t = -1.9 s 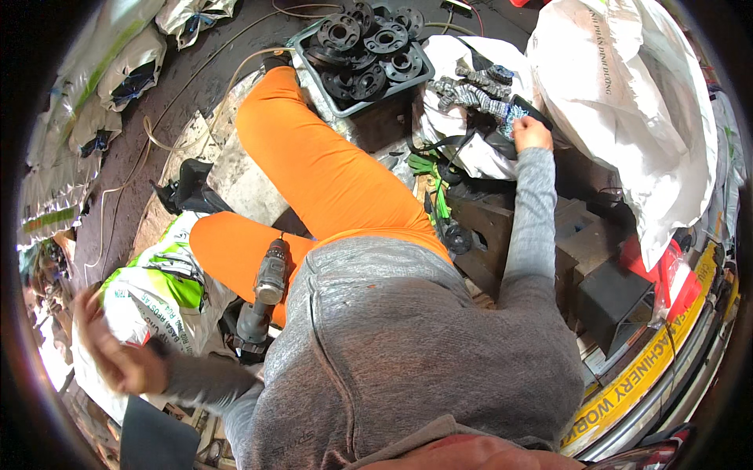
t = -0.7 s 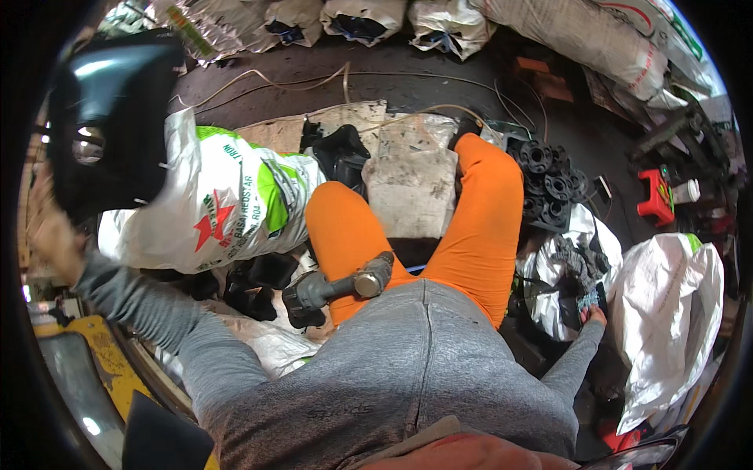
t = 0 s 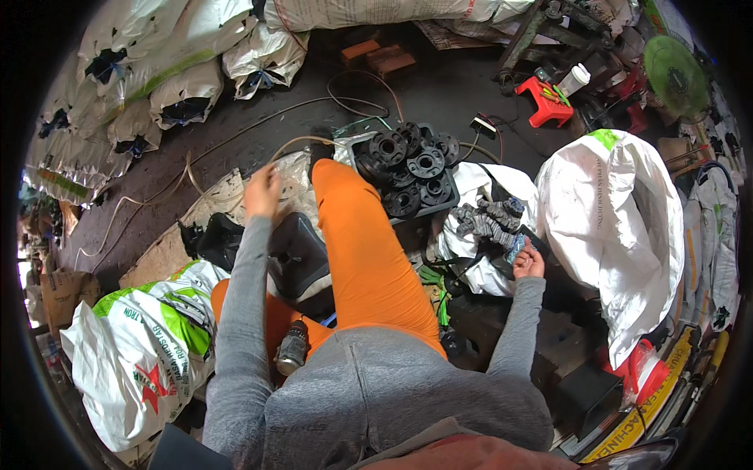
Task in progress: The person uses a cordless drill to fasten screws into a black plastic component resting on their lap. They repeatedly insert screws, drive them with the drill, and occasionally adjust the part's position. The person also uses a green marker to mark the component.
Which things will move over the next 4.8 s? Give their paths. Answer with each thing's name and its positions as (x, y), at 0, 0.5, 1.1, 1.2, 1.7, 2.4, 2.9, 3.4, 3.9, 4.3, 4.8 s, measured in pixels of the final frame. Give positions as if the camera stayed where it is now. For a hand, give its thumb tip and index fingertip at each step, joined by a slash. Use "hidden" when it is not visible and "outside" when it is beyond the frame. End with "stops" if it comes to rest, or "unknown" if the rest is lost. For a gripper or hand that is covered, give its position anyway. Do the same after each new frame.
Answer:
cordless drill: (292, 349) (292, 349) (292, 349) (292, 349) (292, 349) (287, 349) (242, 340) (245, 341) (241, 345) (223, 315) (227, 294)
black round plastic flange: hidden hidden (352, 138) (277, 162) (281, 262) (278, 258) (278, 258) (278, 258) (278, 258) (288, 256) (284, 263)
handful of silver screws: hidden hidden hidden hidden hidden (316, 282) (310, 283) (309, 288) (308, 297) hidden hidden
left hand: (280, 176)/(277, 166) (420, 143)/(400, 133) (323, 133)/(323, 130) (250, 165)/(262, 158) (276, 263)/(281, 270) (289, 364)/(271, 336) (259, 358)/(242, 333) (256, 355)/(238, 325) (251, 362)/(245, 346) (237, 332)/(227, 318) (238, 311)/(229, 293)
right hand: (528, 248)/(524, 237) (489, 190)/(480, 185) (446, 150)/(454, 152) (446, 144)/(453, 149) (455, 145)/(444, 137) (298, 271)/(292, 271) (295, 263)/(290, 270) (289, 268)/(289, 277) (283, 277)/(278, 279) (296, 241)/(305, 242) (288, 248)/(295, 252)

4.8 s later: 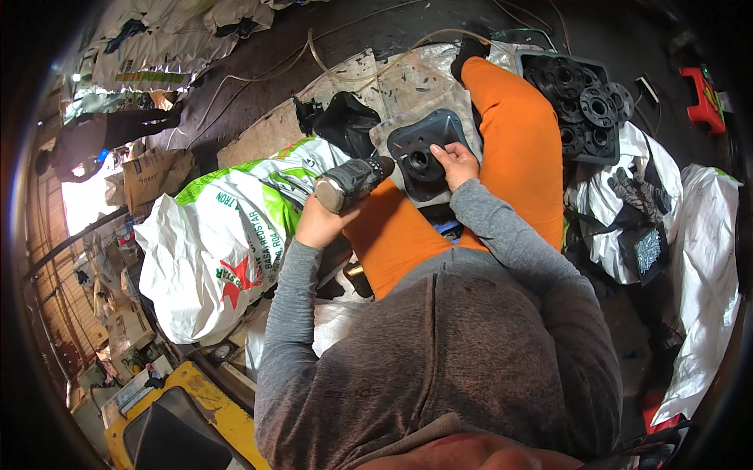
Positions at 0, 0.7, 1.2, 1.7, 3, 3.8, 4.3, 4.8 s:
cordless drill: (351, 183) (352, 164) (359, 160) (369, 157) (376, 228) (374, 237) (379, 239) (378, 244)
handful of silver screws: hidden hidden hidden hidden (460, 194) (450, 194) (445, 200) (443, 204)
left hand: (362, 206)/(354, 184) (364, 187)/(359, 173) (361, 186)/(359, 169) (370, 185)/(364, 162) (388, 255)/(384, 226) stops
right hand: (431, 146)/(437, 151) (425, 142)/(433, 152) (425, 148)/(433, 155) (429, 155)/(440, 161) (455, 166)/(435, 161) (450, 160)/(433, 164) (448, 162)/(430, 170) (444, 167)/(428, 177)

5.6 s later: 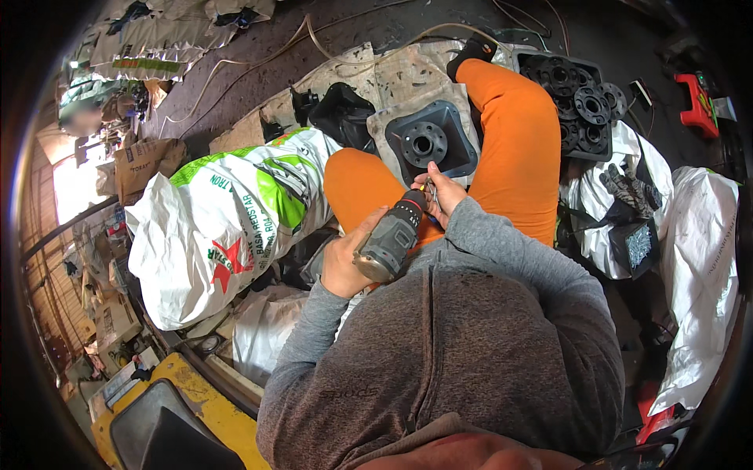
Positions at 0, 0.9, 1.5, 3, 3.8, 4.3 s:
cordless drill: (391, 239) (364, 190) (383, 164) (381, 210) (375, 208) (371, 217)
handful of silver screws: (432, 196) hidden hidden (461, 178) (461, 184) (461, 189)
left hand: (388, 254)/(384, 212) (370, 218)/(365, 189) (373, 190)/(372, 166) (393, 236)/(389, 207) (385, 236)/(385, 207) (377, 240)/(379, 202)
right hand: (430, 163)/(418, 180) (452, 162)/(445, 157) (440, 144)/(438, 145) (461, 155)/(448, 146) (456, 156)/(441, 150) (447, 160)/(427, 157)

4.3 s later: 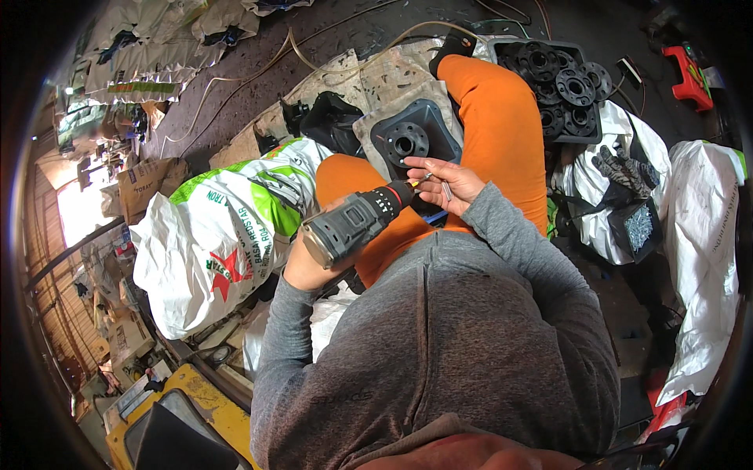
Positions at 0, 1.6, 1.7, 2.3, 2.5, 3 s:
cordless drill: (353, 224) (384, 172) (384, 175) (384, 166) (357, 185) (361, 217)
handful of silver screws: (446, 189) (425, 175) (425, 176) (426, 171) (430, 175) (443, 186)
left hand: (361, 246)/(360, 209) (379, 199)/(380, 159) (380, 200)/(380, 160) (387, 190)/(379, 166) (374, 206)/(369, 186) (374, 242)/(367, 207)
right hand: (429, 161)/(409, 160) (409, 169)/(417, 171) (408, 170)/(416, 172) (411, 167)/(418, 168) (426, 161)/(421, 163) (436, 163)/(427, 157)

